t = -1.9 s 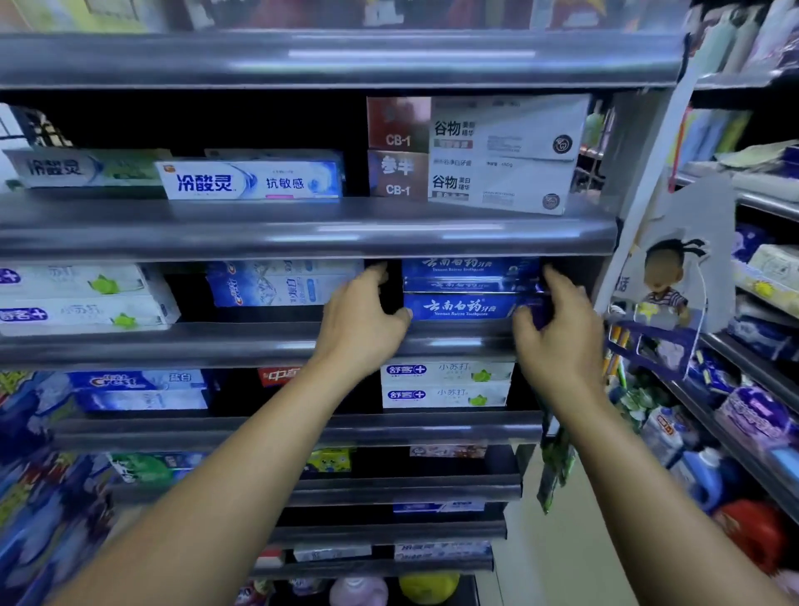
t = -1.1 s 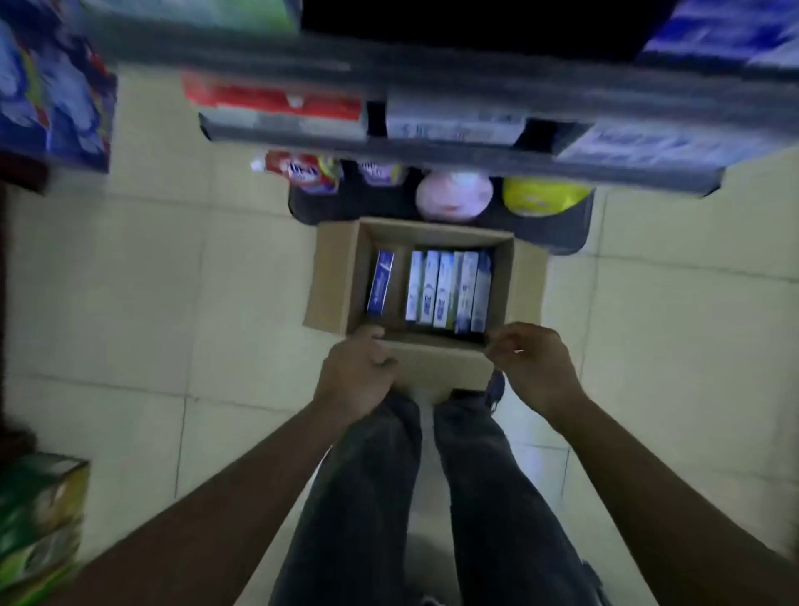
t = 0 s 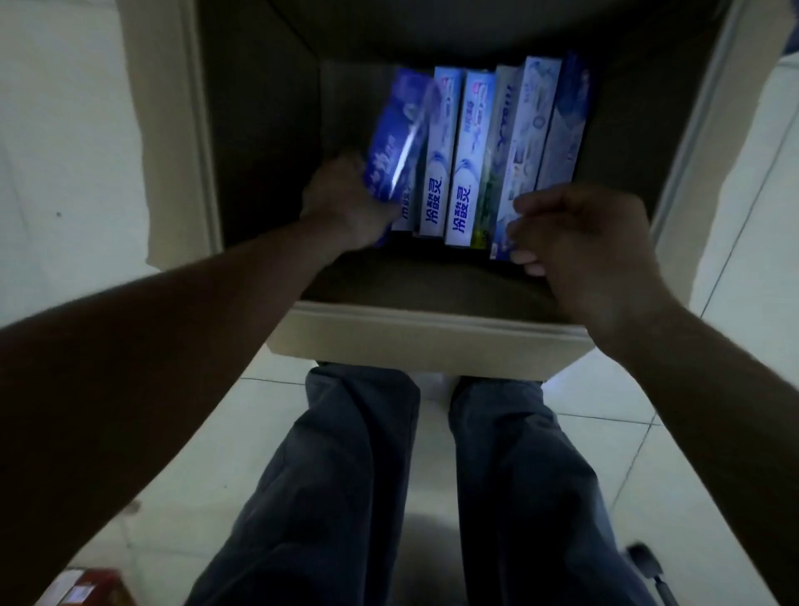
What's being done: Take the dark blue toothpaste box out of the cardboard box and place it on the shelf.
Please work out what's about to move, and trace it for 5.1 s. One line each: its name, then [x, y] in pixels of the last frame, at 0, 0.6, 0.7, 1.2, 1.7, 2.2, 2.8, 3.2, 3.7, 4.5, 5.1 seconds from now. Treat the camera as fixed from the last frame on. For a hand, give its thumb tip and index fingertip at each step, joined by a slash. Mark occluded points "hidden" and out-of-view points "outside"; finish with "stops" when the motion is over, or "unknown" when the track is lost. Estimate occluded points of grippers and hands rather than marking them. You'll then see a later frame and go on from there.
dark blue toothpaste box: [398, 140] [594, 203] [591, 213] [583, 228] [681, 227] hidden hidden hidden hidden hidden hidden
white and blue toothpaste box: [407, 200] [407, 200] [407, 200] [419, 157] hidden hidden hidden hidden hidden hidden hidden
left hand: [398, 207]/[374, 179] [414, 226]/[376, 189] [417, 221]/[378, 192] [417, 215]/[412, 205] [280, 181]/[286, 160] unknown
right hand: [513, 229]/[507, 216] [604, 180]/[654, 156] [607, 190]/[656, 166] [608, 206]/[651, 189] outside unknown

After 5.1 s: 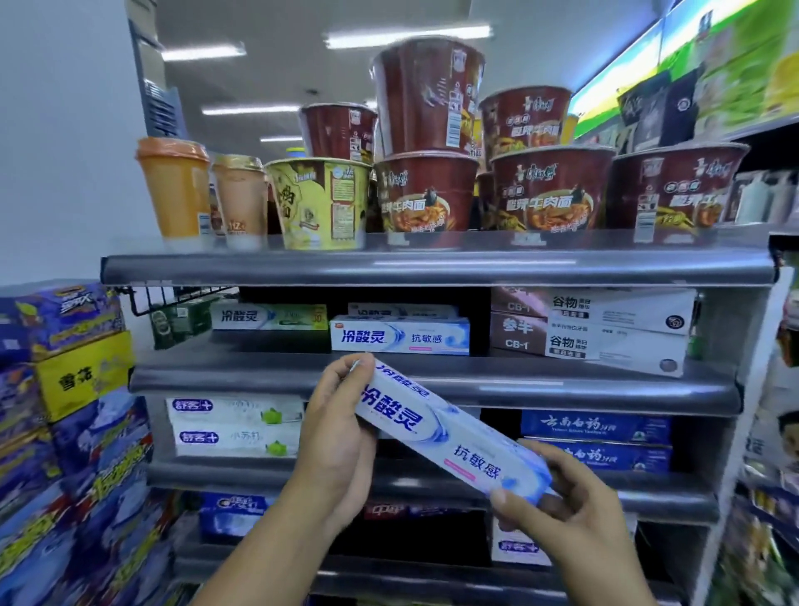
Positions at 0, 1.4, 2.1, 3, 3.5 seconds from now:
white and blue toothpaste box: [449, 434] [400, 305] [390, 308] stops
left hand: [373, 364]/[376, 370] [348, 322]/[332, 320] [302, 368]/[299, 333] outside outside
right hand: [491, 514]/[509, 460] [448, 326]/[467, 320] [447, 368]/[454, 357] outside outside

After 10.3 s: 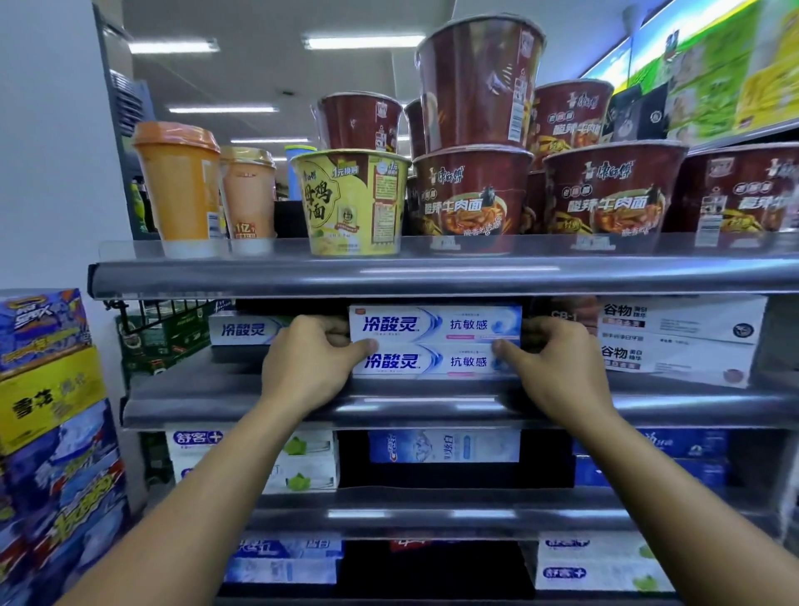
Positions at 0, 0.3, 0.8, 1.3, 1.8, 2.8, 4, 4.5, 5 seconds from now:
left hand: [381, 338]/[360, 341] [348, 344]/[326, 309] outside outside outside outside unknown
right hand: [493, 340]/[507, 336] [516, 356]/[533, 338] outside outside outside outside outside outside outside

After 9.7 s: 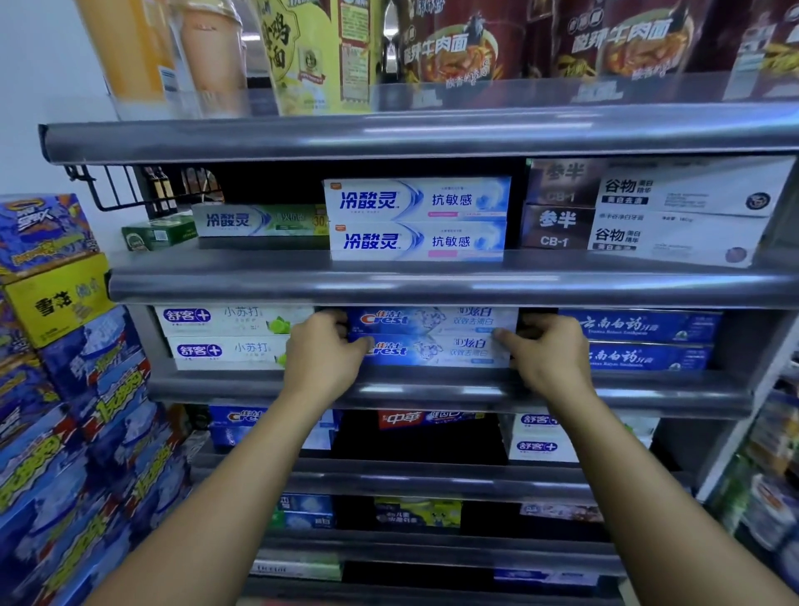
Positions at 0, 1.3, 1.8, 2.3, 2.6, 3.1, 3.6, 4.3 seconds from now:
left hand: [374, 338]/[347, 324] outside outside outside outside outside outside outside
right hand: [496, 326]/[508, 324] outside outside outside outside outside outside outside

